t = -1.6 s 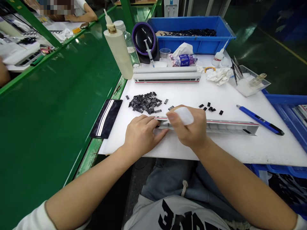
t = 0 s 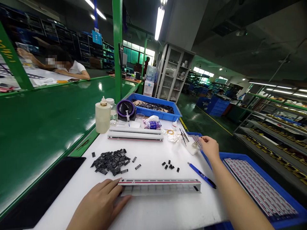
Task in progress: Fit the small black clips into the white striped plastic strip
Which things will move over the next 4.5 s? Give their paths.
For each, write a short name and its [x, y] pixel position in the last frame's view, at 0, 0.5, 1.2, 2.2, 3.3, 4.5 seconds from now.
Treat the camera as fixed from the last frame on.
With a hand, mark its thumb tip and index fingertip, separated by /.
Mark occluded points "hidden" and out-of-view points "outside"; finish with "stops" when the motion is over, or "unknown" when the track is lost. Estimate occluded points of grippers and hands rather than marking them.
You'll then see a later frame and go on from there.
white plastic strip with red stripe: [160, 187] [165, 187] [166, 189] [161, 187] [167, 188] [168, 189]
thin metal pick tool: [196, 139] [205, 153] [138, 194] hidden hidden hidden
left hand: [127, 192]/[124, 191] [129, 196]/[123, 195] [130, 196]/[123, 197] [129, 196]/[124, 193] [121, 199]/[123, 191] [117, 192]/[119, 194]
right hand: [198, 138]/[198, 141] [215, 155]/[218, 161] [137, 197]/[133, 196] [221, 165]/[225, 171] [190, 194]/[190, 176] [193, 193]/[191, 178]

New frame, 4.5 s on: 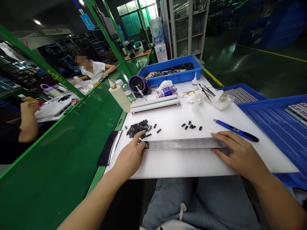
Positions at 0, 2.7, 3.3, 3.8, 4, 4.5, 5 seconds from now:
white plastic strip with red stripe: [185, 144] [171, 140] [158, 149] [154, 149] [152, 149] [148, 153] [138, 150]
small black clip: hidden hidden [200, 126] [194, 139] [192, 137] [190, 135] [179, 134]
left hand: [142, 149]/[145, 150] [156, 158]/[162, 142] [166, 152]/[174, 142] [170, 149]/[180, 136] [167, 148]/[176, 133] [179, 142]/[189, 136] [171, 138]/[179, 136]
right hand: [215, 147]/[211, 134] [198, 165]/[190, 148] [200, 126]/[198, 129] [199, 140]/[199, 144] [197, 139]/[194, 143] [204, 109]/[205, 102] [191, 106]/[190, 100]

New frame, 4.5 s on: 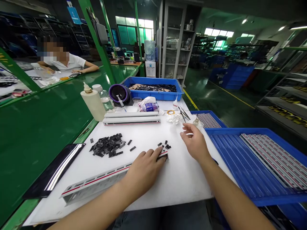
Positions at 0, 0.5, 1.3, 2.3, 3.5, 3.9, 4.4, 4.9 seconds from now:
white plastic strip with red stripe: [115, 178] [102, 175] [107, 171] [107, 170] [108, 170] [106, 172] stops
small translucent white glue bottle: [176, 128] [173, 126] [172, 141] [167, 144] [175, 140] [191, 121] [177, 129] [175, 129]
small black clip: [166, 157] [155, 155] [156, 153] [155, 152] [155, 152] [156, 153] stops
left hand: [154, 165]/[164, 158] [146, 160]/[154, 157] [148, 159]/[157, 156] [149, 158]/[157, 155] [149, 158]/[157, 155] [148, 158]/[156, 156] stops
right hand: [181, 133]/[182, 126] [170, 128]/[170, 122] [164, 141]/[166, 149] [159, 143]/[163, 152] [169, 135]/[168, 143] [192, 119]/[189, 121] [175, 132]/[175, 126] [196, 117]/[198, 114]

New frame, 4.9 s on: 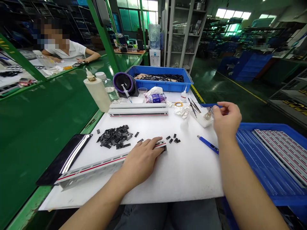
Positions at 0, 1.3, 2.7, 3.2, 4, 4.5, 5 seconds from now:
white plastic strip with red stripe: [111, 165] [114, 164] [115, 163] [117, 160] [118, 161] [156, 163] [158, 163]
thin metal pick tool: [212, 106] [170, 138] [206, 109] hidden hidden hidden hidden
small black clip: hidden hidden [179, 141] [179, 140] [181, 132] [187, 123] hidden
left hand: [155, 154]/[163, 151] [157, 153]/[165, 149] [157, 152]/[164, 151] [155, 150]/[165, 147] [156, 152]/[164, 149] [181, 196]/[187, 183] [116, 174]/[125, 154]
right hand: [209, 109]/[212, 106] [169, 137]/[173, 141] [207, 112]/[205, 108] [182, 142]/[181, 143] [181, 135]/[183, 135] [189, 123]/[190, 122] [121, 182]/[107, 188]

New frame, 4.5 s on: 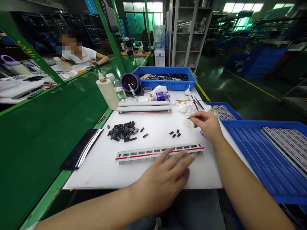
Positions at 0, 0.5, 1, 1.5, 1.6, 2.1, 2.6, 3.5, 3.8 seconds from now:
white plastic strip with red stripe: [160, 153] [161, 153] [158, 151] [163, 147] [162, 147] [169, 147] stops
small translucent white glue bottle: hidden hidden hidden [187, 118] [186, 118] [147, 118] [136, 142] [132, 142] [132, 142]
left hand: [182, 183]/[188, 172] [124, 162]/[132, 145] [119, 160]/[126, 147] [124, 156]/[128, 152] [125, 155]/[129, 152] [137, 153]/[131, 154] [137, 152]/[134, 150] [135, 152]/[132, 152] [135, 151]/[131, 153]
right hand: [191, 118]/[192, 117] [129, 166]/[117, 170] [139, 158]/[130, 155] [186, 123]/[189, 117] [184, 121]/[187, 118] [150, 115]/[143, 113] [126, 144]/[129, 148] [125, 142]/[128, 148] [125, 141]/[130, 149]

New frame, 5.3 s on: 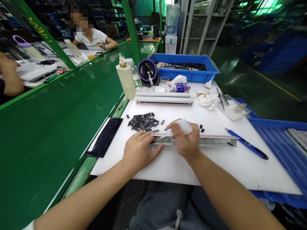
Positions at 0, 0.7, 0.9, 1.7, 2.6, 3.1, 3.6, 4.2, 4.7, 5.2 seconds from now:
white plastic strip with red stripe: [196, 140] [186, 139] [186, 139] [189, 139] [192, 143] [193, 141] [188, 140] [187, 141] [188, 138] [193, 140]
small translucent white glue bottle: [181, 128] [211, 110] [211, 110] [208, 112] stops
right hand: [174, 122]/[171, 132] [209, 113]/[211, 109] [210, 115]/[210, 110] unknown

